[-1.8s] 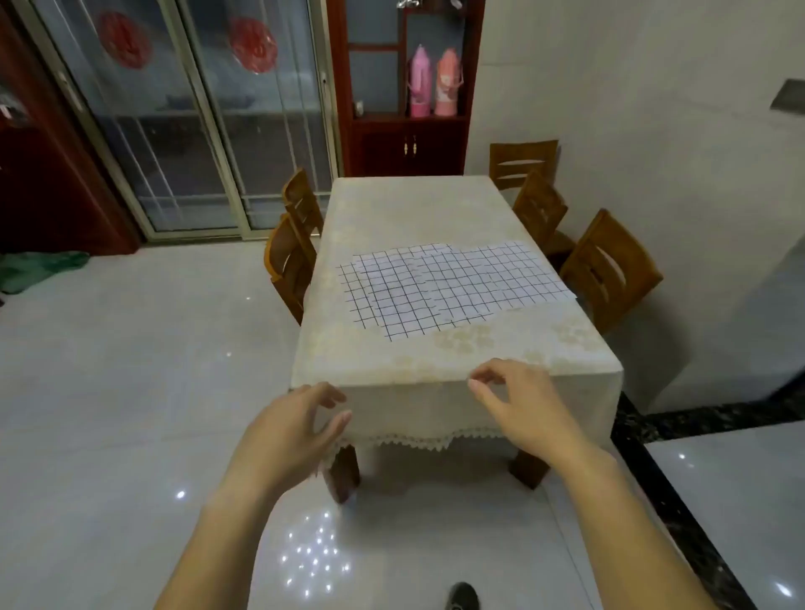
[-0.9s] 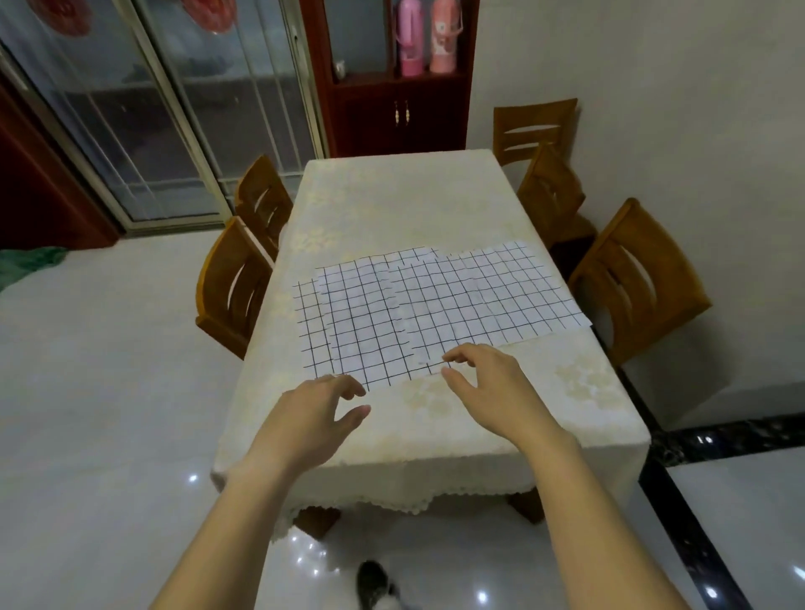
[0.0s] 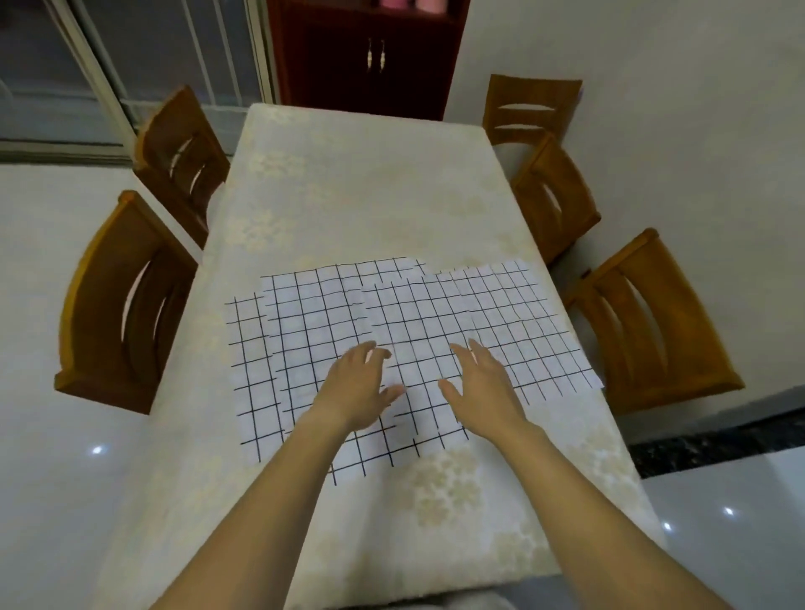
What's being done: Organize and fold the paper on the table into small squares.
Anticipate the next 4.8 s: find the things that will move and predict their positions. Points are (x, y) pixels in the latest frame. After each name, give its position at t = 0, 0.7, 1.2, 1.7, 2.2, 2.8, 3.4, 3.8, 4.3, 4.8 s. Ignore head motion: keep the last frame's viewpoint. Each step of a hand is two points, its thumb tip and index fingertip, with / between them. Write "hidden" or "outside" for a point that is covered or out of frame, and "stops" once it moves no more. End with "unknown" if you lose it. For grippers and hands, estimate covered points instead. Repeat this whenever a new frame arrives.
white grid-patterned paper sheet: (475, 340) (477, 343) (454, 345) (406, 377) (404, 381) (403, 382) (399, 386) (399, 382) (405, 386) (427, 384)
left hand: (404, 383)/(387, 350) (379, 359)/(359, 325) (366, 337)/(337, 308) (343, 334)/(318, 313) (344, 344)/(313, 325) (392, 376)/(379, 344) (363, 373)/(348, 342) (347, 365)/(312, 342) (342, 353)/(315, 327) (329, 342)/(300, 324)
right hand: (443, 377)/(455, 343) (409, 360)/(440, 335) (399, 378)/(420, 341) (415, 445)/(395, 406) (397, 401)/(420, 356) (396, 379)/(403, 348) (434, 383)/(447, 351) (375, 407)/(400, 357) (396, 383)/(407, 335) (407, 417)/(409, 347)

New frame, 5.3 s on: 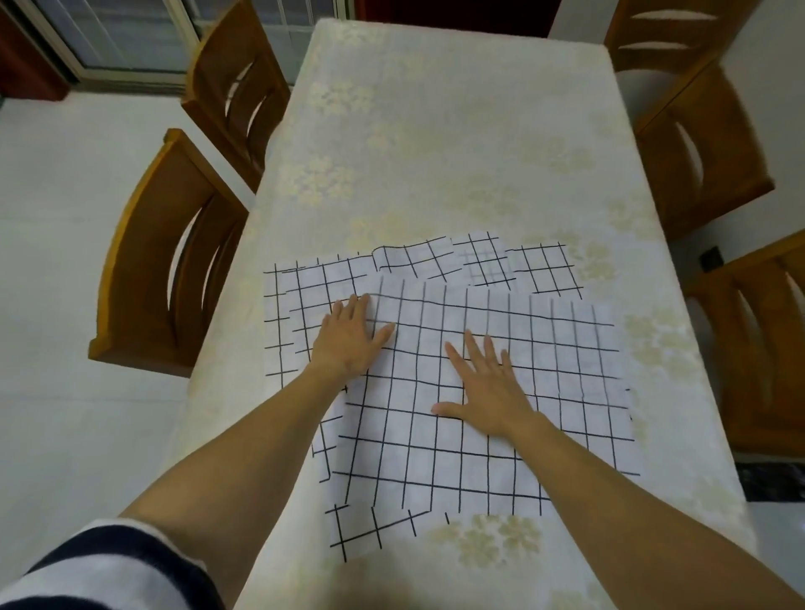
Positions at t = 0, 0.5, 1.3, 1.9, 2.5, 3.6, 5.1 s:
white grid-patterned paper sheet: (484, 392) (479, 393) (481, 393) (480, 396) (454, 391) (417, 388) (406, 391)
left hand: (390, 323)/(363, 294) (447, 377)/(438, 338) (480, 415)/(466, 344) (485, 443)/(475, 343) (475, 367)/(445, 314) (347, 346)/(347, 312) (349, 349)/(352, 318)
right hand: (432, 407)/(450, 341) (479, 372)/(495, 336) (556, 409)/(601, 385) (633, 427)/(628, 424) (508, 378)/(516, 339) (364, 387)/(387, 344) (460, 335)/(468, 307)

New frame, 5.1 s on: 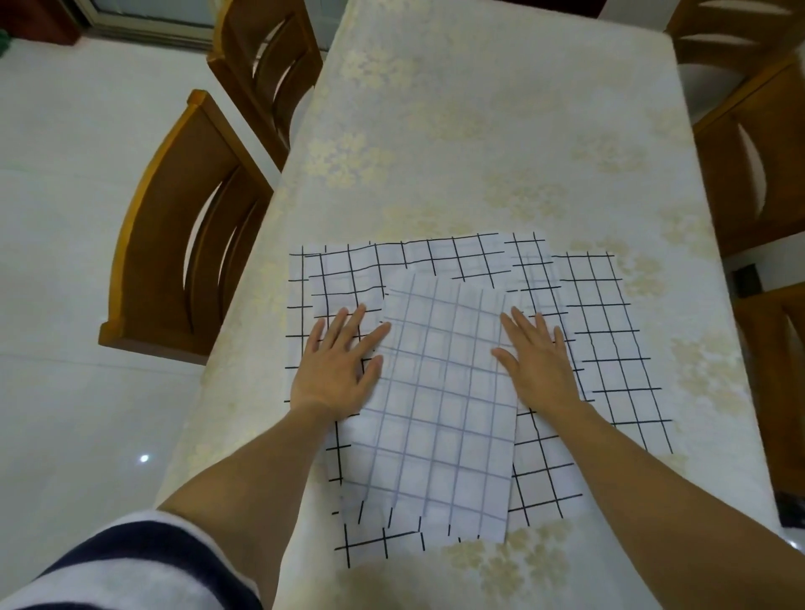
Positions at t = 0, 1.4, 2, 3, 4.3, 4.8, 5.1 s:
white grid-patterned paper sheet: (434, 402) (438, 402) (435, 398) (452, 410) (485, 435) stops
left hand: (377, 353)/(381, 318) (492, 491)/(508, 419) (487, 480)/(514, 394) (505, 446)/(528, 428) (402, 342)/(390, 308) (444, 403)/(436, 358) (435, 395)/(423, 349)
right hand: (498, 348)/(505, 316) (527, 430)/(519, 396) (535, 325)/(528, 297) (518, 468)/(523, 476) (600, 381)/(610, 356) (504, 422)/(521, 381) (514, 408)/(541, 369)

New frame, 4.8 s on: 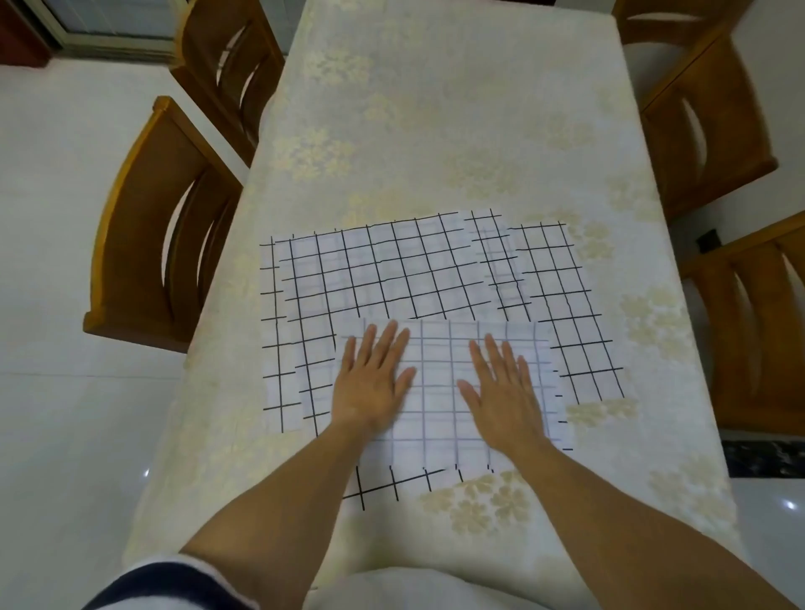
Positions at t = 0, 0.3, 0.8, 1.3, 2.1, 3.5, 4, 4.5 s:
white grid-patterned paper sheet: (443, 392) (445, 390) (449, 392) (448, 391) (451, 390) (446, 395) (399, 393) (385, 386)
left hand: (410, 366)/(401, 327) (400, 359)/(386, 318) (407, 363)/(395, 323) (437, 395)/(427, 352) (450, 438)/(448, 346) (452, 422)/(442, 328) (370, 381)/(354, 333) (337, 359)/(337, 328)
right hand: (466, 379)/(481, 342) (474, 365)/(498, 329) (498, 368)/(516, 334) (444, 407)/(452, 372) (547, 382)/(559, 380) (524, 384)/(521, 381) (418, 375)/(426, 334) (383, 397)/(387, 350)

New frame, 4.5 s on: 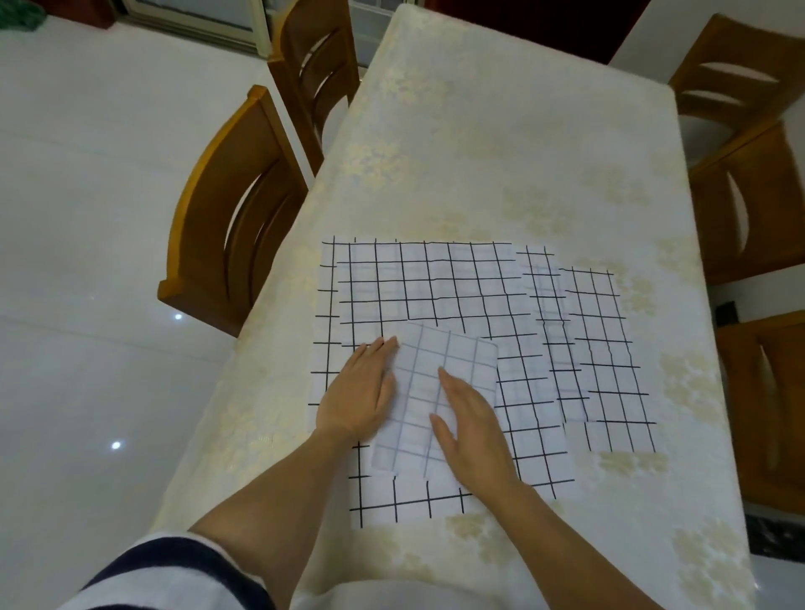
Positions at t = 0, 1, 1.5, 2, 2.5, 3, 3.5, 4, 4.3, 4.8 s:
white grid-patterned paper sheet: (434, 402) (439, 422) (475, 490) (480, 468) (475, 452) (463, 445) (460, 441) (467, 444) (471, 444) (464, 446)
left hand: (390, 368)/(390, 337) (430, 385)/(465, 351) (489, 414)/(475, 399) (447, 385)/(431, 393) (441, 377)/(429, 349) (454, 423)/(453, 383) (446, 412)/(451, 372) (433, 412)/(418, 366) (460, 437)/(456, 397) (430, 432)/(415, 387)
right hand: (433, 413)/(444, 368) (471, 426)/(479, 428) (517, 442)/(524, 460) (548, 426)/(548, 424) (537, 410)/(560, 379) (469, 434)/(492, 395) (475, 414)/(495, 380) (519, 425)/(534, 390) (463, 446)/(480, 407) (504, 445)/(526, 416)

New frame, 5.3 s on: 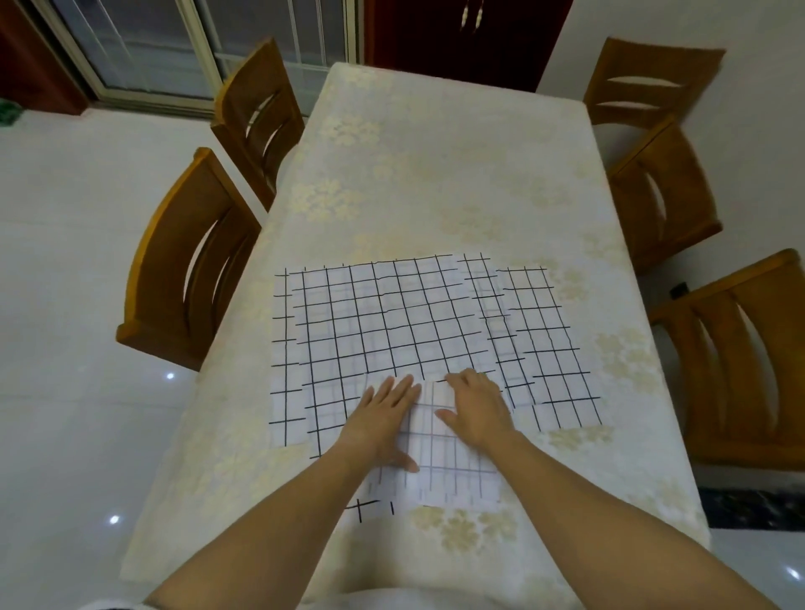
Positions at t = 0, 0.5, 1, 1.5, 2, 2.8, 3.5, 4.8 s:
white grid-patterned paper sheet: (434, 443) (437, 444) (433, 445) (432, 442) (430, 443) (391, 430) (391, 437) (406, 453)
left hand: (415, 464)/(415, 379) (414, 472)/(417, 375) (415, 482)/(416, 378) (414, 488)/(413, 378) (417, 442)/(403, 373) (361, 424)/(360, 387) (369, 419)/(366, 396) (413, 398)/(407, 385)
right hand: (435, 407)/(448, 374) (467, 421)/(469, 423) (483, 429)/(486, 426) (477, 434)/(468, 442) (479, 428)/(480, 458) (347, 432)/(381, 386) (395, 416)/(403, 384) (421, 411)/(438, 427)

